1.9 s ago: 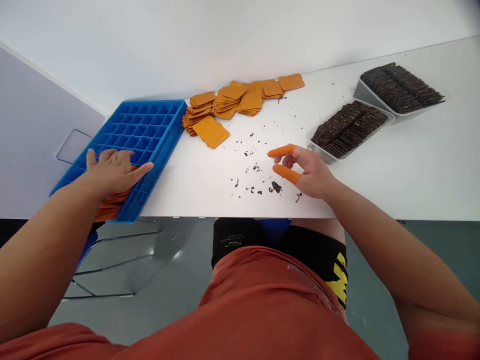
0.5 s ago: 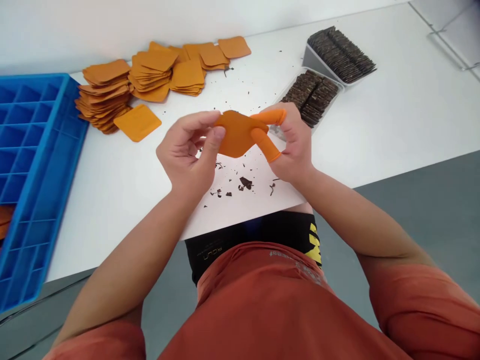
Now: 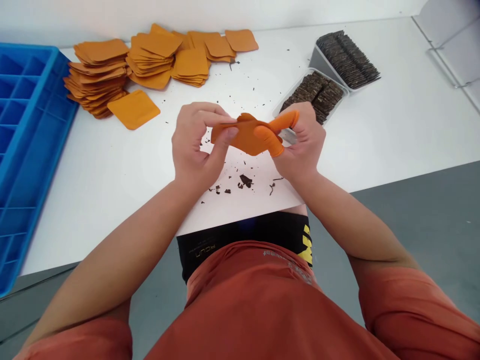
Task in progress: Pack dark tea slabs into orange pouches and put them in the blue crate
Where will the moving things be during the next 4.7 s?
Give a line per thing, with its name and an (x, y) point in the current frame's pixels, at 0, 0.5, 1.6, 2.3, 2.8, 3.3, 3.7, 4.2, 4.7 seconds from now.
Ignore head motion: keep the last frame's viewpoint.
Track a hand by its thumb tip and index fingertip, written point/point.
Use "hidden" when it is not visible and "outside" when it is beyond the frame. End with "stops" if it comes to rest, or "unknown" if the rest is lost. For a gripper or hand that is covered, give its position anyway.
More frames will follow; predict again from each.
orange pouch: (246, 137) (243, 136) (240, 144) (237, 150) (236, 147) (241, 154) (240, 157) (238, 145) (238, 145)
orange pouch: (247, 117) (242, 126) stops
left hand: (237, 128)/(234, 125) (251, 145)/(246, 129) (259, 152)/(244, 130) (262, 160)/(248, 136) (247, 147)/(241, 136) (244, 156)/(241, 147) (249, 159)/(245, 148) (240, 159)/(234, 139) (249, 158)/(228, 137)
right hand: (255, 126)/(263, 135) (250, 135)/(255, 138) (251, 145)/(247, 148) (240, 157)/(242, 157) (250, 150)/(247, 154) (248, 159)/(251, 163) (249, 156)/(249, 163) (238, 148)/(261, 154) (249, 142)/(254, 146)

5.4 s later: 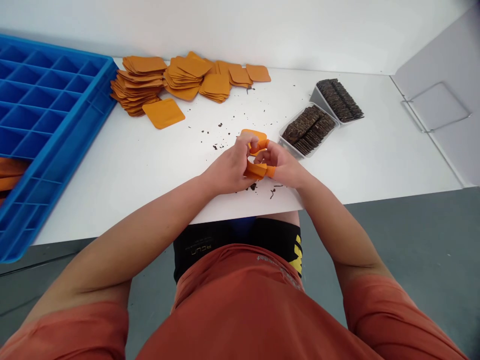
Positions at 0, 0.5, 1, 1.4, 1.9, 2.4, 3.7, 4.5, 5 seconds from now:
orange pouch: (254, 169) (262, 166) (251, 154) (246, 148) (238, 137) (231, 124) (229, 127) (223, 126) (228, 132)
dark tea slab: hidden hidden hidden hidden hidden hidden (241, 120) (244, 124) (237, 130)
left hand: (254, 173)/(258, 148) (259, 162)/(271, 155) (251, 162)/(252, 153) (251, 153)/(247, 144) (248, 145)/(242, 131) (244, 133)/(235, 122) (242, 133)/(231, 121) (244, 133)/(221, 112) (257, 152)/(233, 109)
right hand: (251, 173)/(251, 154) (266, 166)/(267, 172) (250, 156)/(262, 172) (290, 129)/(301, 124) (294, 127)/(297, 126) unknown

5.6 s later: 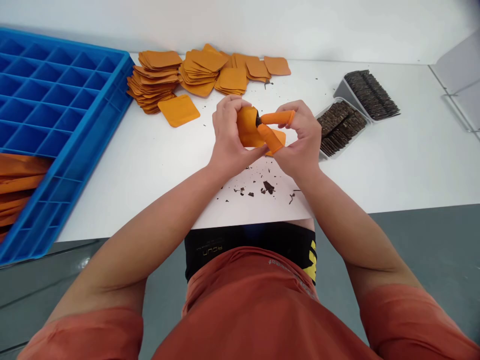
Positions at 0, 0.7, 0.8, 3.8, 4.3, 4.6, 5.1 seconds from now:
orange pouch: (249, 127) (252, 126) (255, 125) (195, 223) (195, 223) (195, 223) hidden
left hand: (274, 149)/(252, 107) (274, 154)/(254, 114) (274, 157)/(261, 123) unknown
right hand: (263, 125)/(263, 120) (256, 139)/(253, 125) (264, 129)/(259, 123) (255, 158)/(266, 147) (257, 163)/(251, 157) (257, 164)/(249, 162) (254, 165)/(247, 164)

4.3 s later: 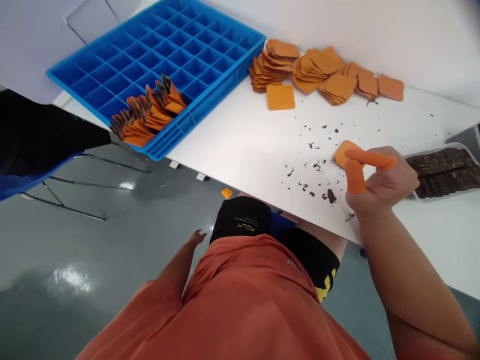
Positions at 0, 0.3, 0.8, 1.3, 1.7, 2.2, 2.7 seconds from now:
orange pouch: (281, 97) (281, 97) (281, 97) (279, 95) (276, 97) (327, 111) (336, 137)
right hand: (347, 162)/(347, 154) (353, 161)/(355, 155) (352, 160)/(350, 156) (357, 159)/(366, 154) (358, 156)/(366, 150) (367, 148)/(418, 111) (356, 142)/(357, 146)

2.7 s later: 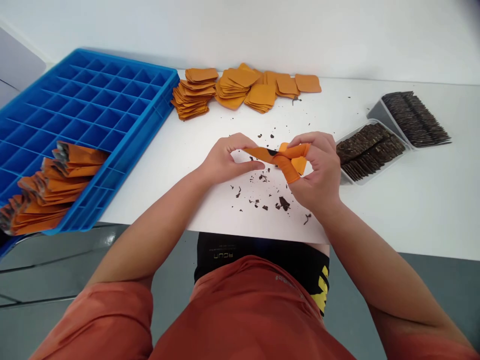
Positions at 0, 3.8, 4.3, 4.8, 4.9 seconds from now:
orange pouch: (263, 155) hidden hidden (260, 182) (253, 164)

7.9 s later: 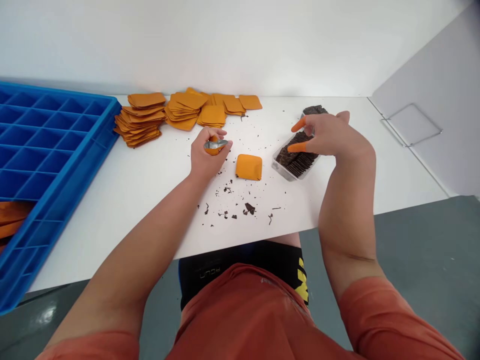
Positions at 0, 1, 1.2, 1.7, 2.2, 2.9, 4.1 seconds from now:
orange pouch: (215, 146) (223, 136) (224, 139) (227, 140) (228, 141) (228, 143) (242, 147)
dark tea slab: hidden (251, 126) (240, 135) (239, 142) (241, 144) (232, 144) hidden
left hand: (228, 144)/(216, 145) (242, 138)/(221, 132) (246, 143)/(222, 130) (241, 147)/(225, 135) (240, 146)/(227, 135) (253, 149)/(231, 135) (235, 148)/(231, 144)
right hand: (288, 150)/(294, 135) (255, 129)/(263, 126) (244, 137)/(251, 138) (242, 144)/(249, 148) (246, 148)/(253, 149) (230, 160)/(234, 158) (254, 147)/(252, 149)

